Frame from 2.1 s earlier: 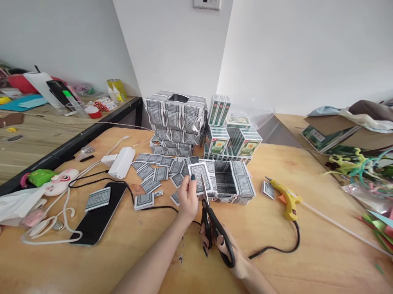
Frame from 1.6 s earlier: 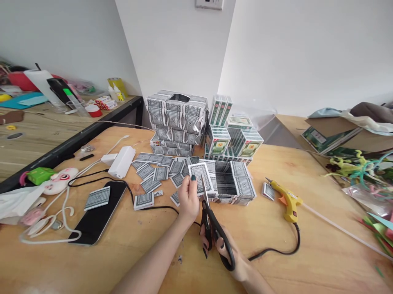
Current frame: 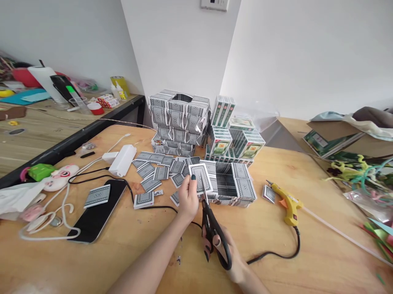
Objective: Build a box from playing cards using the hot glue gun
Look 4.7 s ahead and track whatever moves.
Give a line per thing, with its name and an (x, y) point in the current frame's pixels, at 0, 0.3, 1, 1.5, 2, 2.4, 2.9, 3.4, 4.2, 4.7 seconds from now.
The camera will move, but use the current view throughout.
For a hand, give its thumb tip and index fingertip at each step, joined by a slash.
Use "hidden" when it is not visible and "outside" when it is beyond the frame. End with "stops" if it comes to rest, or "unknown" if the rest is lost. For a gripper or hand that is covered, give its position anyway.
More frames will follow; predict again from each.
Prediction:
right hand: (216, 237)/(206, 239) (215, 236)/(205, 239) (212, 234)/(204, 240) (211, 233)/(205, 241) (210, 233)/(205, 241) (217, 240)/(203, 240) (218, 239)/(204, 239) (215, 235)/(206, 239) (211, 232)/(206, 239) (210, 231)/(206, 239)

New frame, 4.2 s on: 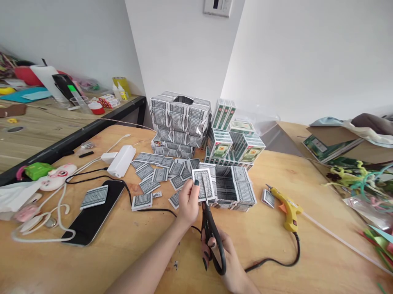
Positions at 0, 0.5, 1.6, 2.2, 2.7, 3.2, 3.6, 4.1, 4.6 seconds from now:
black-handled scissors: (209, 225) (208, 225) (214, 228) (218, 224) (217, 223) (216, 230) stops
patterned playing card piece: (201, 185) (200, 184) (206, 190) (209, 199) stops
left hand: (197, 184)/(192, 196) (198, 184)/(192, 196) (202, 190)/(195, 202) (206, 197)/(197, 209) (205, 196)/(195, 208) (202, 188)/(197, 202) (203, 188)/(199, 202) (202, 188)/(200, 200) (200, 186)/(201, 196)
right hand: (209, 237)/(204, 244) (209, 236)/(204, 244) (218, 240)/(203, 238) (223, 238)/(205, 235) (220, 235)/(206, 237) (220, 240)/(204, 238) (222, 240)/(209, 241) (220, 238)/(209, 238) (215, 233)/(211, 238)

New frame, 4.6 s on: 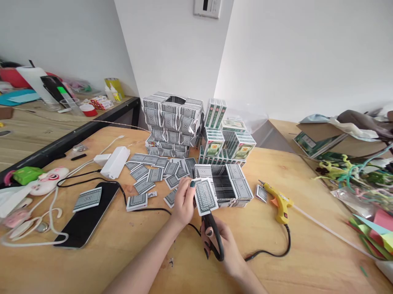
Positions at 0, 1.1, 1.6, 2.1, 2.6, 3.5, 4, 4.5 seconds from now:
black-handled scissors: (211, 225) (216, 231) stops
patterned playing card piece: (202, 198) (180, 175) (181, 173) (225, 172) (221, 174) (217, 172) (222, 170) (227, 171)
left hand: (193, 184)/(195, 194) (180, 175)/(175, 172) (181, 173)/(172, 170) (210, 175)/(207, 169) (210, 175)/(210, 163) (209, 176)/(214, 165) (218, 173)/(223, 170) (220, 175)/(225, 177)
right hand: (208, 228)/(205, 234) (242, 240)/(232, 228) (252, 214)/(249, 212) (239, 178)/(238, 187) (235, 175)/(233, 177) (228, 174)/(226, 169) (229, 173)/(234, 172) (237, 177)/(242, 168)

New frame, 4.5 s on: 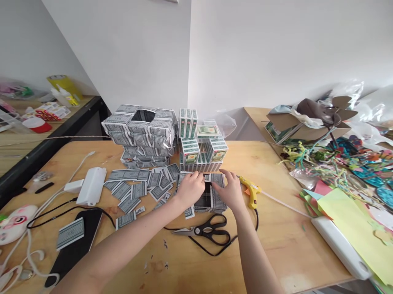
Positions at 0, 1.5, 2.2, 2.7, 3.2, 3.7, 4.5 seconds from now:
narrow patterned playing card strip: (190, 212) (190, 212) (190, 212) (190, 212) (206, 196) (205, 207) (202, 205)
left hand: (200, 183)/(205, 183) (198, 181)/(198, 172) (197, 180)/(199, 174) (189, 177)/(191, 171) (185, 208)/(187, 196) (188, 208)/(196, 194) (189, 208)/(192, 198)
right hand: (214, 182)/(219, 172) (209, 183)/(212, 170) (204, 180)/(201, 174) (203, 189)/(203, 187) (208, 193)/(209, 200) (208, 201)/(205, 209) (203, 197)/(196, 197)

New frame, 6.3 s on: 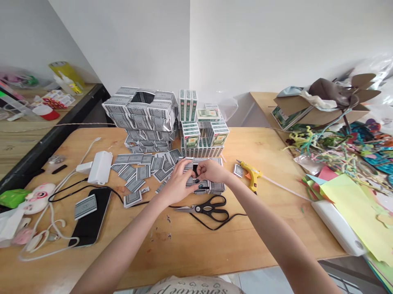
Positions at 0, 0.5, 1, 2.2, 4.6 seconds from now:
yellow hot glue gun: (252, 173) (252, 173) (252, 173) (252, 173) (263, 170)
left hand: (198, 185)/(194, 180) (198, 185)/(195, 180) (197, 185)/(194, 180) (198, 189)/(194, 181) (194, 193)/(197, 183)
right hand: (200, 180)/(200, 176) (200, 181)/(199, 176) (200, 181)/(200, 176) (202, 182)/(199, 181) (255, 176)/(257, 179)

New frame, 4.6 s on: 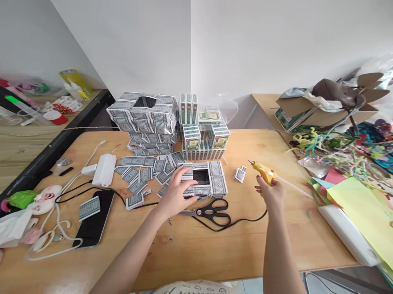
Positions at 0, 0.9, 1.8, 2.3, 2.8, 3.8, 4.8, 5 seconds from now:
yellow hot glue gun: (266, 173) (218, 185) (224, 183) (235, 178) (233, 182) (222, 185) stops
left hand: (195, 196)/(198, 186) (196, 196)/(196, 187) (201, 194)/(197, 188) (202, 194)/(198, 189) (204, 193)/(201, 189) (199, 196)/(198, 189) unknown
right hand: (257, 178)/(259, 181) (218, 192)/(224, 191) (224, 192)/(229, 187) (229, 186)/(231, 188) (226, 188)/(228, 193) (222, 192)/(226, 184) (220, 194)/(225, 190) (219, 192)/(224, 192)

